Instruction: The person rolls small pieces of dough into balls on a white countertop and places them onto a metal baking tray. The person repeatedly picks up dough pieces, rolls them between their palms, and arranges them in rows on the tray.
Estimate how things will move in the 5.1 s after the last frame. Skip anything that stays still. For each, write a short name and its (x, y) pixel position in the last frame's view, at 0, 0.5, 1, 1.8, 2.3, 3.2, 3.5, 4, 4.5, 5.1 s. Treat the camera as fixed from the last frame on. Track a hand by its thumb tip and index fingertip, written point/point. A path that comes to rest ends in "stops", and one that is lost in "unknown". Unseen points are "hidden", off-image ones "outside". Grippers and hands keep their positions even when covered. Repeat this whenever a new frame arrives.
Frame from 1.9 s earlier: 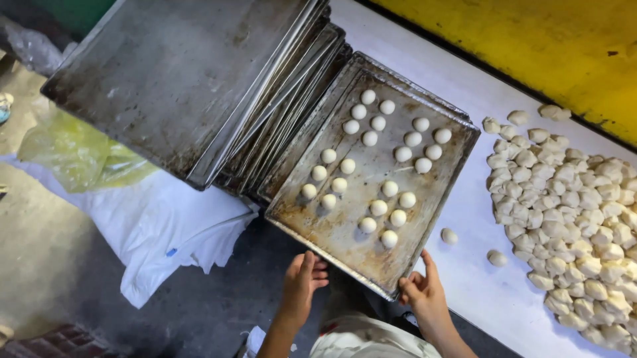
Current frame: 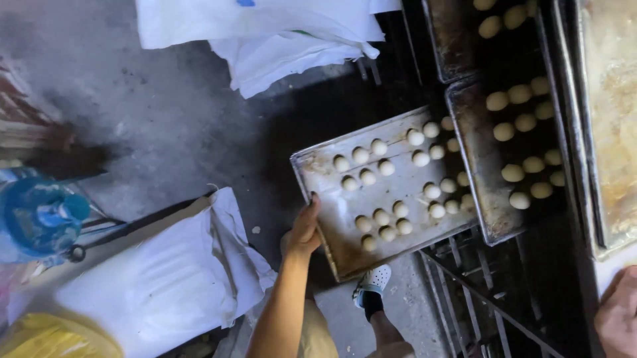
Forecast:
metal baking tray with dough balls: (388, 194) (422, 169) hidden hidden hidden hidden hidden hidden hidden hidden
left hand: (315, 196)/(327, 197) (411, 145)/(412, 148) (406, 151)/(403, 154) outside outside outside outside outside outside outside

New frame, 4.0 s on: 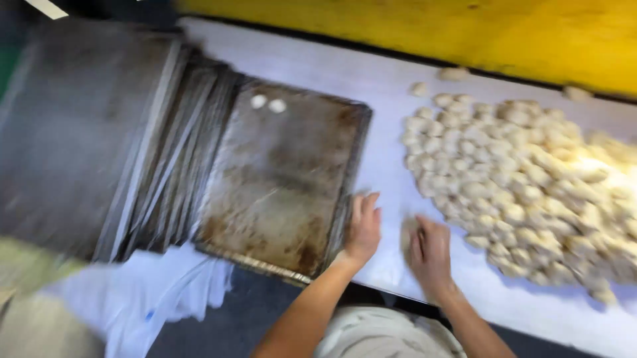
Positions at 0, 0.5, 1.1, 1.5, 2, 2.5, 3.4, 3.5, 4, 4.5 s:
dough ball: hidden hidden hidden hidden hidden hidden hidden hidden (283, 153) (273, 126)
left hand: (377, 208)/(379, 196) (390, 238)/(396, 231) (384, 209)/(386, 193) (379, 218)/(386, 206) (402, 197)/(407, 186) (406, 203)/(406, 200) (410, 198)/(409, 198) (408, 222)/(404, 219) (268, 130)/(264, 115) (262, 128)/(260, 119)
right hand: (416, 236)/(418, 218) (415, 259)/(415, 255) (429, 244)/(426, 239) (427, 250)/(426, 246) (413, 229)/(415, 227) (411, 238)/(413, 238) (414, 227)/(416, 229) (420, 259)/(419, 250) (292, 158)/(293, 144) (281, 138)/(275, 120)

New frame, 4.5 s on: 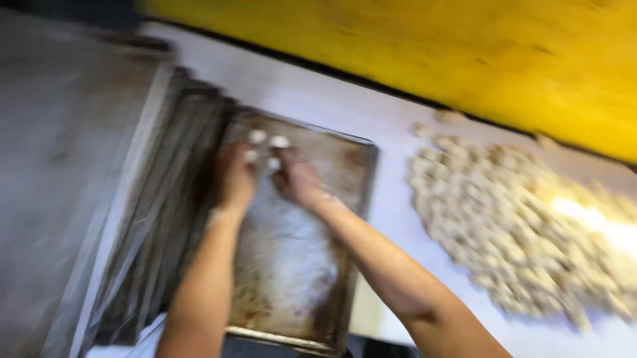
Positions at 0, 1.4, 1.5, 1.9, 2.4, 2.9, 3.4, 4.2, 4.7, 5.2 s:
dough ball: hidden hidden hidden hidden hidden hidden hidden (446, 311) (267, 195) (274, 191)
left hand: (251, 162)/(251, 152) (396, 247)/(392, 240) (412, 251)/(409, 249) (422, 267)/(417, 267) (405, 289)/(403, 279) (394, 272)/(395, 270) (417, 251)/(415, 250) (397, 297)/(410, 284) (253, 195)/(246, 181) (247, 190)/(246, 182)
right hand: (277, 175)/(271, 154) (408, 262)/(413, 264) (412, 275)/(414, 275) (419, 291)/(421, 290) (445, 329)/(444, 323) (453, 309)/(459, 315) (425, 276)/(426, 276) (448, 319)/(444, 301) (271, 201)/(268, 185) (291, 221)/(290, 196)

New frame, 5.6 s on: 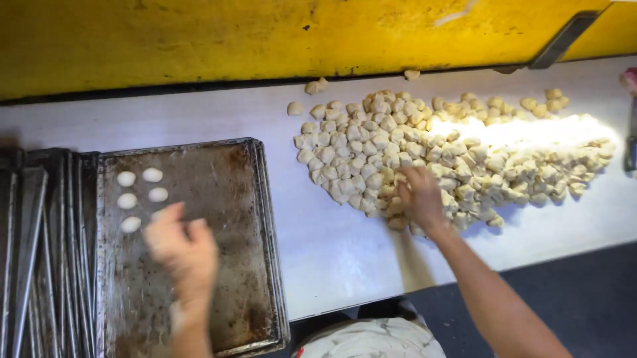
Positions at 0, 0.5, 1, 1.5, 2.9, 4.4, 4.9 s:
dough ball: hidden (393, 259) hidden hidden hidden (225, 173) (225, 173)
left hand: (194, 221)/(183, 205) (380, 185)/(381, 172) (322, 258)/(312, 264) (324, 227)/(325, 213) (334, 242)/(329, 237) (207, 182)/(204, 170) (253, 205)/(253, 191)
right hand: (399, 182)/(396, 171) (392, 265)/(383, 250) (366, 276)/(375, 270) (352, 228)/(356, 230) (358, 268)/(353, 255) (279, 115)/(273, 95) (309, 120)/(313, 115)

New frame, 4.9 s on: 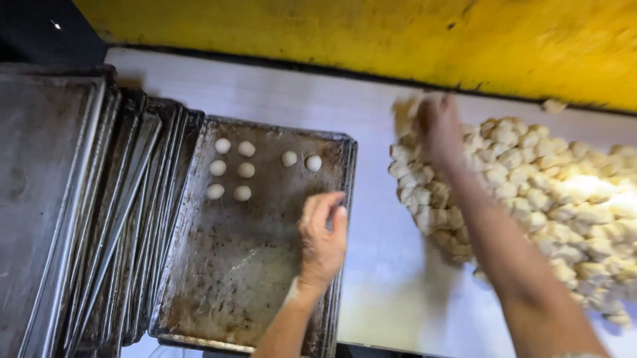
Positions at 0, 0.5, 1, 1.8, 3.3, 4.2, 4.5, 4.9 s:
dough ball: hidden (394, 292) hidden hidden hidden hidden hidden (291, 182)
dough ball: hidden hidden hidden hidden hidden hidden (449, 303) (308, 189)
left hand: (340, 211)/(344, 195) (394, 291)/(399, 285) (403, 259)/(394, 260) (381, 263)/(381, 248) (401, 255)/(400, 256) (406, 252)/(408, 246) (388, 300)/(395, 285) (291, 189)/(290, 173)
right hand: (415, 133)/(421, 129) (475, 275)/(500, 240) (432, 300)/(437, 294) (447, 291)/(444, 286) (417, 286)/(413, 284) (410, 266)/(412, 265) (450, 311)/(446, 289) (313, 193)/(315, 180)

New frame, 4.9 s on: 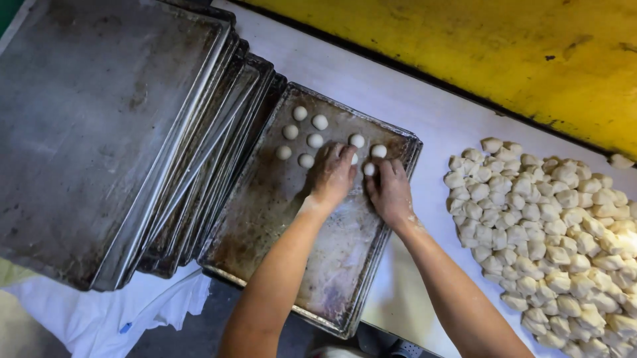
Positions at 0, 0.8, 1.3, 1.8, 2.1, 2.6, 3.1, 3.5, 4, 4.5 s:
dough ball: hidden hidden (445, 216) hidden hidden hidden hidden hidden hidden (341, 183)
dough ball: hidden hidden (494, 325) hidden hidden hidden hidden hidden hidden (359, 194)
left hand: (352, 165)/(356, 150) (410, 203)/(416, 188) (456, 216)/(441, 205) (435, 280)/(434, 273) (448, 257)/(447, 254) (447, 282)/(441, 277) (421, 293)/(421, 285) (438, 297)/(433, 288) (428, 303)/(434, 292) (340, 189)/(343, 178)
right hand: (370, 175)/(375, 163) (459, 220)/(478, 203) (493, 331)/(496, 321) (450, 305)/(449, 304) (450, 270)/(453, 269) (444, 297)/(445, 291) (460, 338)/(461, 323) (453, 333)/(455, 318) (451, 330)/(455, 316) (360, 201)/(364, 186)

